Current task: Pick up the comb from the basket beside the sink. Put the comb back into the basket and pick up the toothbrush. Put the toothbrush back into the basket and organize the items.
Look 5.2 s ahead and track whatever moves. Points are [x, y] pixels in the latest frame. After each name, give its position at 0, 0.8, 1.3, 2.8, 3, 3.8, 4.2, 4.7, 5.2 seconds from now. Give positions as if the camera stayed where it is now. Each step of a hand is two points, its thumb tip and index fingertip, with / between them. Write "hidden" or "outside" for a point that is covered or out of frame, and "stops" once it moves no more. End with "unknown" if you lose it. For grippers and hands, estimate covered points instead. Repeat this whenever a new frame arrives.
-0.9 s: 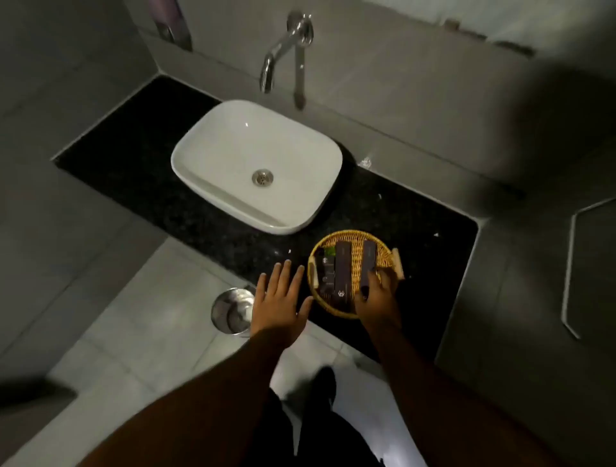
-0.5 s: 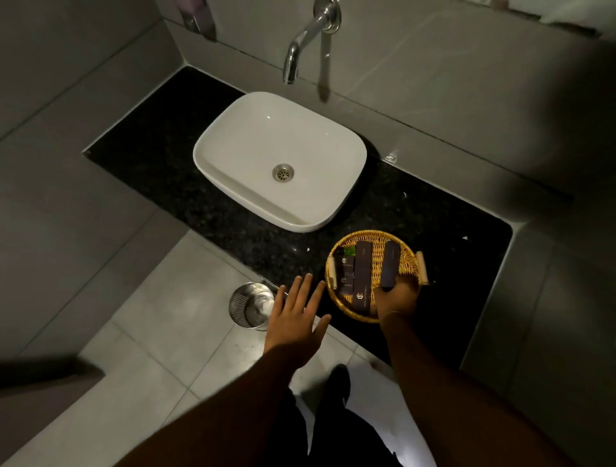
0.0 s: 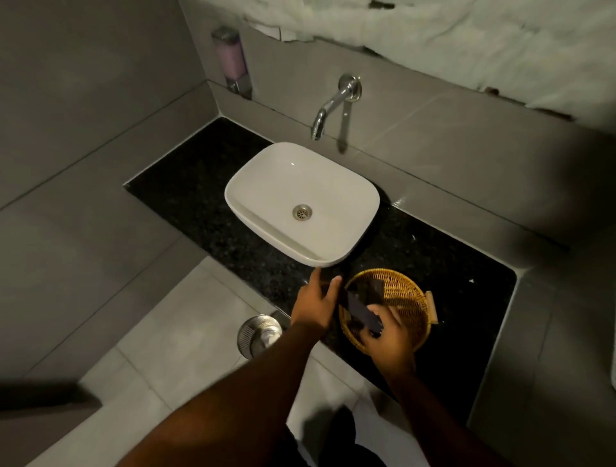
small dark cardboard toothbrush box: [364, 313] [353, 302] [332, 267] [271, 288] [246, 301] [237, 324] [240, 329] [261, 342] [261, 342]
white toothbrush: hidden hidden hidden [345, 340] [344, 344] [316, 320] [315, 339] [302, 328] [342, 345]
left hand: [339, 278]/[328, 267] [318, 291]/[325, 284] [335, 282]/[341, 278] [305, 331]/[311, 311] [284, 334]/[297, 314] [230, 340]/[228, 338] [235, 326]/[229, 322] [228, 309]/[230, 300] [340, 348]/[358, 343]
right hand: [365, 332]/[366, 313] [359, 323]/[362, 302] [333, 311]/[330, 301] [346, 329]/[345, 348] [344, 335]/[344, 349] [330, 321]/[328, 331] [326, 342]/[328, 349] [314, 326]/[314, 340] [350, 336]/[357, 360]

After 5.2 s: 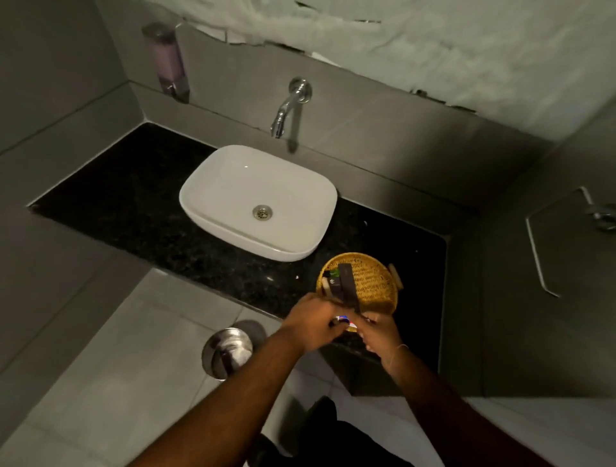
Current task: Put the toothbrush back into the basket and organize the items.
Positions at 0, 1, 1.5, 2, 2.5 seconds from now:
white toothbrush: [345, 320] [393, 282] [391, 296] [384, 285] [378, 284]
left hand: [346, 322]/[359, 314] [370, 292]/[368, 294] [374, 278]/[373, 294] [374, 287]/[369, 303] [370, 296]/[367, 309]
right hand: [348, 311]/[360, 330] [395, 281]/[389, 280] [393, 278]/[390, 280] [381, 266]/[376, 274] [379, 288]/[374, 292]

